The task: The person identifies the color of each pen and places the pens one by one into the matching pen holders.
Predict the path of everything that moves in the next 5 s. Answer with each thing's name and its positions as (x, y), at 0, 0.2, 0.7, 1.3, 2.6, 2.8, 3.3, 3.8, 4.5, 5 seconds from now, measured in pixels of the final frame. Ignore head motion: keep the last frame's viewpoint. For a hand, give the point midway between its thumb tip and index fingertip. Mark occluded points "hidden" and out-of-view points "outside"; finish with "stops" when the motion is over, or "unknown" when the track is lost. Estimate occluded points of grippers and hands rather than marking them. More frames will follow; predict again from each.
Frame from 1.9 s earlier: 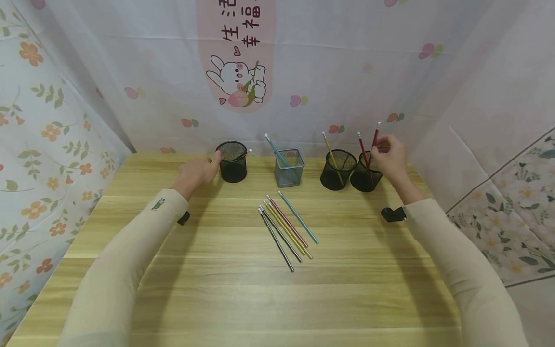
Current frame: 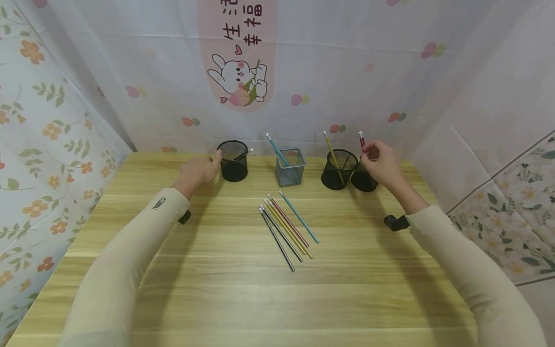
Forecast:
right hand: (367, 153) (365, 152) (356, 162) (339, 175) (313, 197) (309, 199) (301, 200) (296, 204) (298, 206) (299, 207)

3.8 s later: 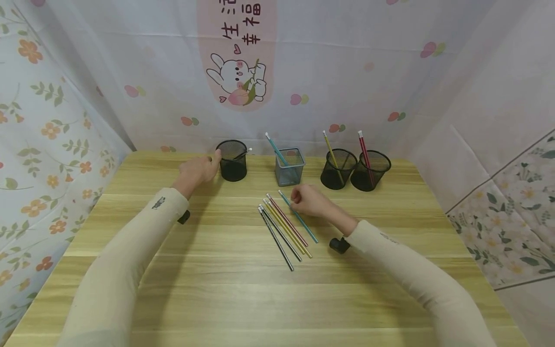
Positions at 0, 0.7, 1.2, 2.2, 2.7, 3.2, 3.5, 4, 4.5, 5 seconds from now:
blue pencil: (298, 217) (301, 216) (302, 215) (308, 213) (310, 212) (313, 207) (312, 203) (312, 195) (310, 182) (306, 170)
right hand: (295, 203) (297, 206) (299, 207) (302, 202) (303, 201) (306, 195) (307, 192) (308, 184) (308, 171) (307, 159)

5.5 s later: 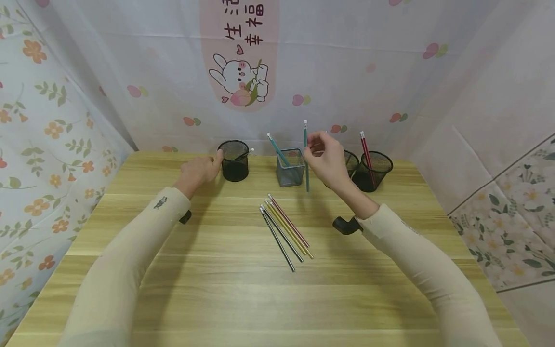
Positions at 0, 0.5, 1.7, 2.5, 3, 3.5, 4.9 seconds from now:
blue pencil: (306, 156) (303, 146) (295, 138) (291, 152) (289, 157) (283, 156) (282, 155)
right hand: (309, 146) (307, 135) (299, 126) (293, 145) (289, 152) (289, 152) (294, 160)

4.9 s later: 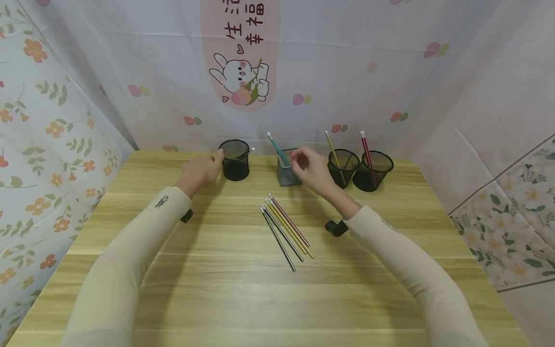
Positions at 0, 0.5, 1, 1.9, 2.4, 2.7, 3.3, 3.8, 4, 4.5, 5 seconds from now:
red pencil: (290, 221) (290, 221) (290, 221) (290, 221) (291, 219) (293, 218) (297, 216) (300, 211) (301, 204) (302, 184) (309, 174)
right hand: (295, 160) (296, 170) (292, 181) (288, 206) (287, 210) (288, 212) (291, 212) (293, 203) (295, 195) (301, 176) (308, 165)

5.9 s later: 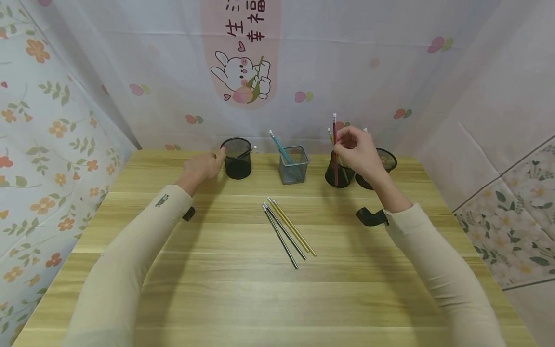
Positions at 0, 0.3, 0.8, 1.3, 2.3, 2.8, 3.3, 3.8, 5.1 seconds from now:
red pencil: (336, 150) (349, 142) (380, 127) (391, 128) (387, 145) (381, 148) (374, 151) (372, 155) (369, 155)
right hand: (339, 142) (355, 134) (386, 123) (398, 122) (395, 137) (387, 143) (382, 146) (378, 152) (385, 140)

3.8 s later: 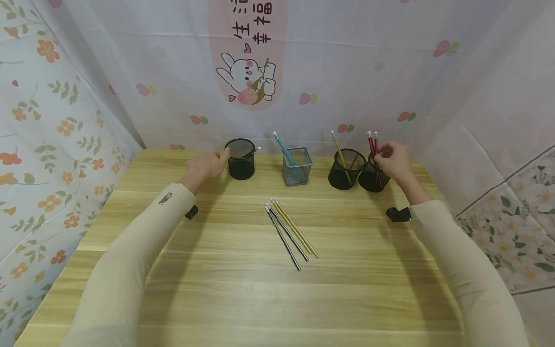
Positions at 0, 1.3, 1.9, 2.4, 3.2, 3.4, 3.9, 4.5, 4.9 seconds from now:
right hand: (382, 154) (389, 143) (355, 159) (328, 173) (302, 207) (299, 213) (294, 219) stops

